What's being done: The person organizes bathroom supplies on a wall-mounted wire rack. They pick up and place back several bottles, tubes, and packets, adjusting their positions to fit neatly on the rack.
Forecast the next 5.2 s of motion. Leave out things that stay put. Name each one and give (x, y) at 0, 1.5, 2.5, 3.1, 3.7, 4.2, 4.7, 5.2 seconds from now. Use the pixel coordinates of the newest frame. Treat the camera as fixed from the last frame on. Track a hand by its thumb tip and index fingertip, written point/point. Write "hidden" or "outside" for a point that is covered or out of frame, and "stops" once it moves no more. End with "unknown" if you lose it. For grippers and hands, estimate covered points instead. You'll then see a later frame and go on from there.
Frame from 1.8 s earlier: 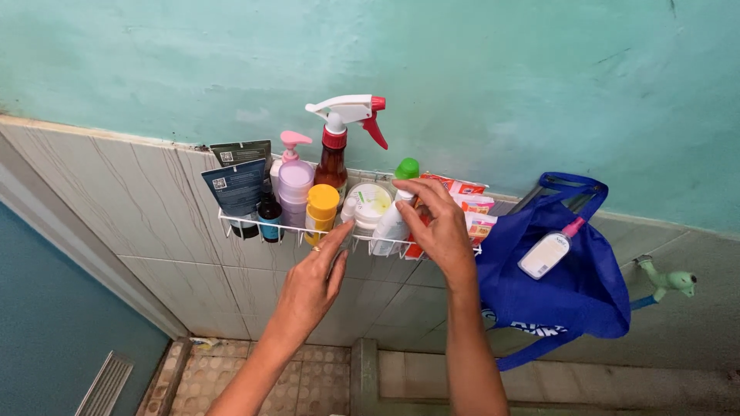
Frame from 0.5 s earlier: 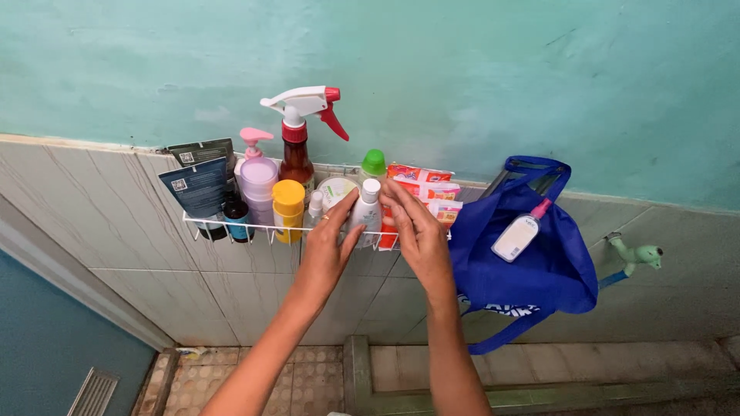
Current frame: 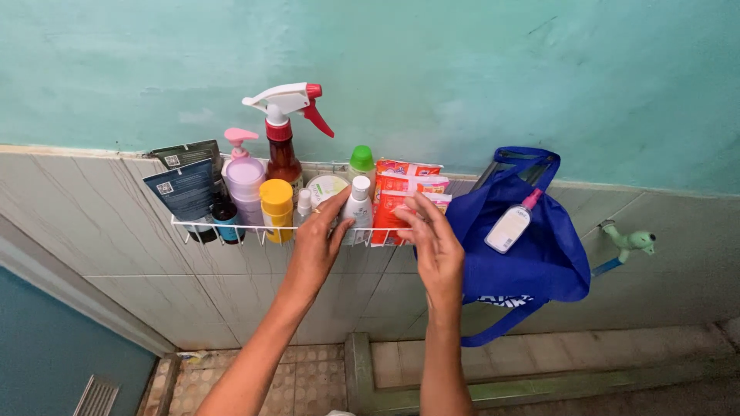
orange detergent sachet: (395, 217) (395, 217) (413, 223) (439, 202) (476, 222) (413, 269) (400, 294) (370, 293)
left hand: (354, 220)/(354, 188) (353, 222)/(353, 187) (349, 226)/(348, 188) (346, 227)/(347, 190) (357, 248)/(345, 206) (358, 262)/(358, 240) (358, 298)/(350, 262) (350, 307)/(349, 295)
right hand: (419, 225)/(419, 193) (432, 228)/(456, 202) (428, 216)/(439, 202) (467, 202)/(489, 194) (498, 221)/(518, 212) (446, 245)/(462, 216) (425, 265)/(426, 260) (417, 276)/(412, 273)

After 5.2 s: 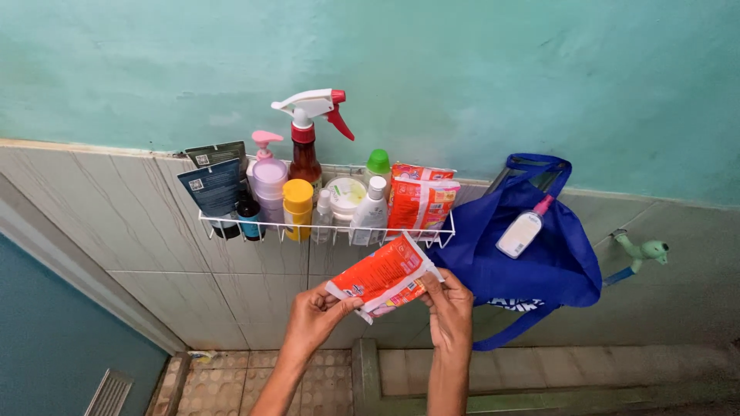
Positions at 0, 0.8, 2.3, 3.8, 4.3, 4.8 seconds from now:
orange detergent sachet: (384, 277) (360, 276) (337, 282) (334, 279) (348, 285) (353, 275)
left hand: (360, 302)/(359, 290) (337, 297)/(338, 286) (324, 297)/(328, 275) (326, 279)/(320, 261) (339, 285)/(330, 257) (341, 273)/(332, 253)
right hand: (426, 274)/(421, 272) (395, 279)/(395, 262) (358, 269)/(361, 267) (352, 301)/(359, 266) (368, 295)/(370, 276) (390, 304)/(393, 272)

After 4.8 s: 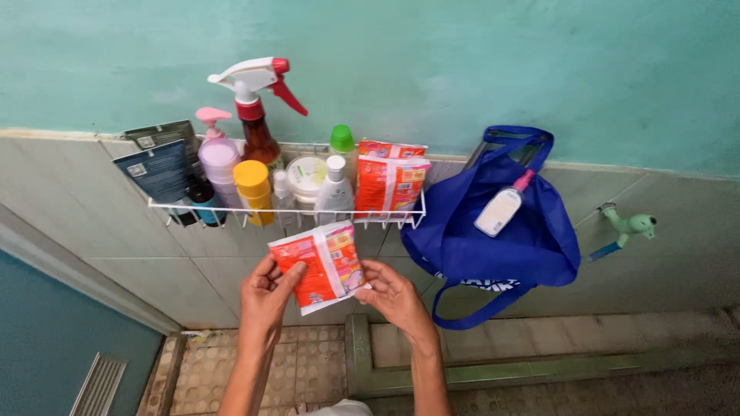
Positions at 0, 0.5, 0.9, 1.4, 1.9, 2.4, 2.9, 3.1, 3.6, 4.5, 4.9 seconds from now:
orange detergent sachet: (319, 267) (338, 271) (345, 276) (357, 283) (344, 284) (355, 279) (358, 275) (360, 274) (357, 273) (354, 269) (357, 264)
left hand: (303, 266)/(293, 245) (321, 277)/(320, 256) (327, 274)/(328, 262) (339, 289)/(335, 256) (322, 275)/(327, 267) (341, 297)/(329, 251) (342, 287)/(342, 271) (345, 297)/(344, 267) (338, 292)/(336, 262) stops
right hand: (359, 295)/(362, 261) (377, 290)/(376, 278) (384, 297)/(384, 267) (381, 275)/(379, 261) (369, 283)/(370, 256) (369, 272)/(371, 264) (374, 270)/(375, 256) (377, 268)/(378, 258) (379, 263)/(375, 252) (394, 250)/(383, 246) (397, 245)/(384, 240)

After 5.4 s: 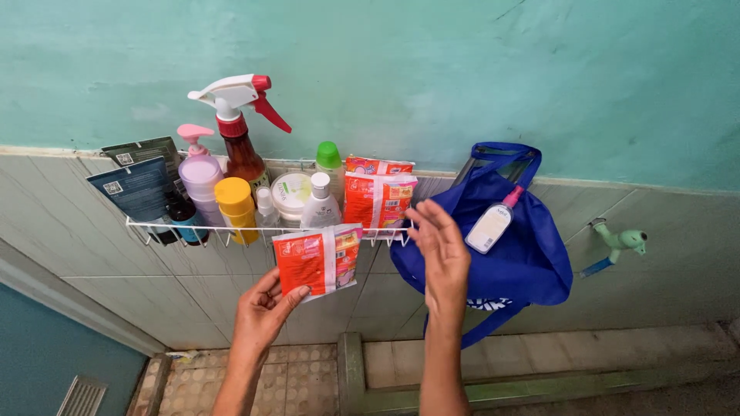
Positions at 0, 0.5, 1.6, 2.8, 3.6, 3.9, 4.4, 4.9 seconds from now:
orange detergent sachet: (317, 261) (318, 265) (313, 266) (356, 292) (370, 273) (424, 238) (498, 189) (417, 162)
left hand: (305, 291)/(300, 265) (305, 296)/(300, 270) (300, 296)/(295, 269) (332, 316)/(328, 281) (337, 302)/(332, 269) (332, 282)/(333, 255) (340, 264)/(334, 229) (342, 258)/(340, 223)
right hand: (427, 228)/(428, 203) (415, 199)/(425, 174) (408, 218)/(414, 207) (378, 293)/(380, 279) (401, 277)/(406, 258) (454, 249)/(465, 231) (529, 211)/(545, 200) (450, 169)/(458, 157)

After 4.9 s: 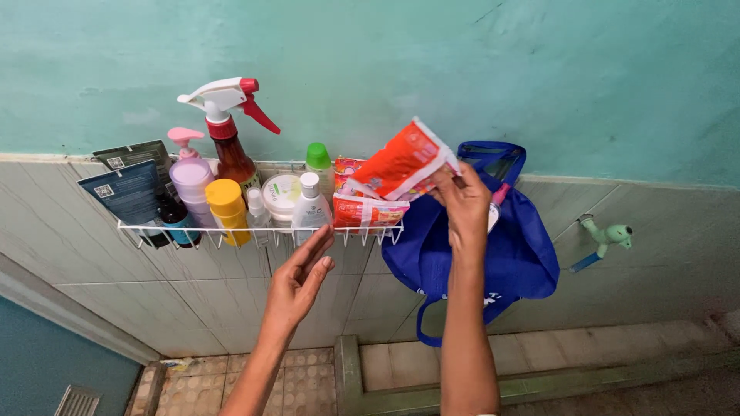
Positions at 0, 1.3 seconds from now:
orange detergent sachet: (401, 164) (367, 186)
right hand: (435, 171)/(442, 159) (400, 187)/(397, 180)

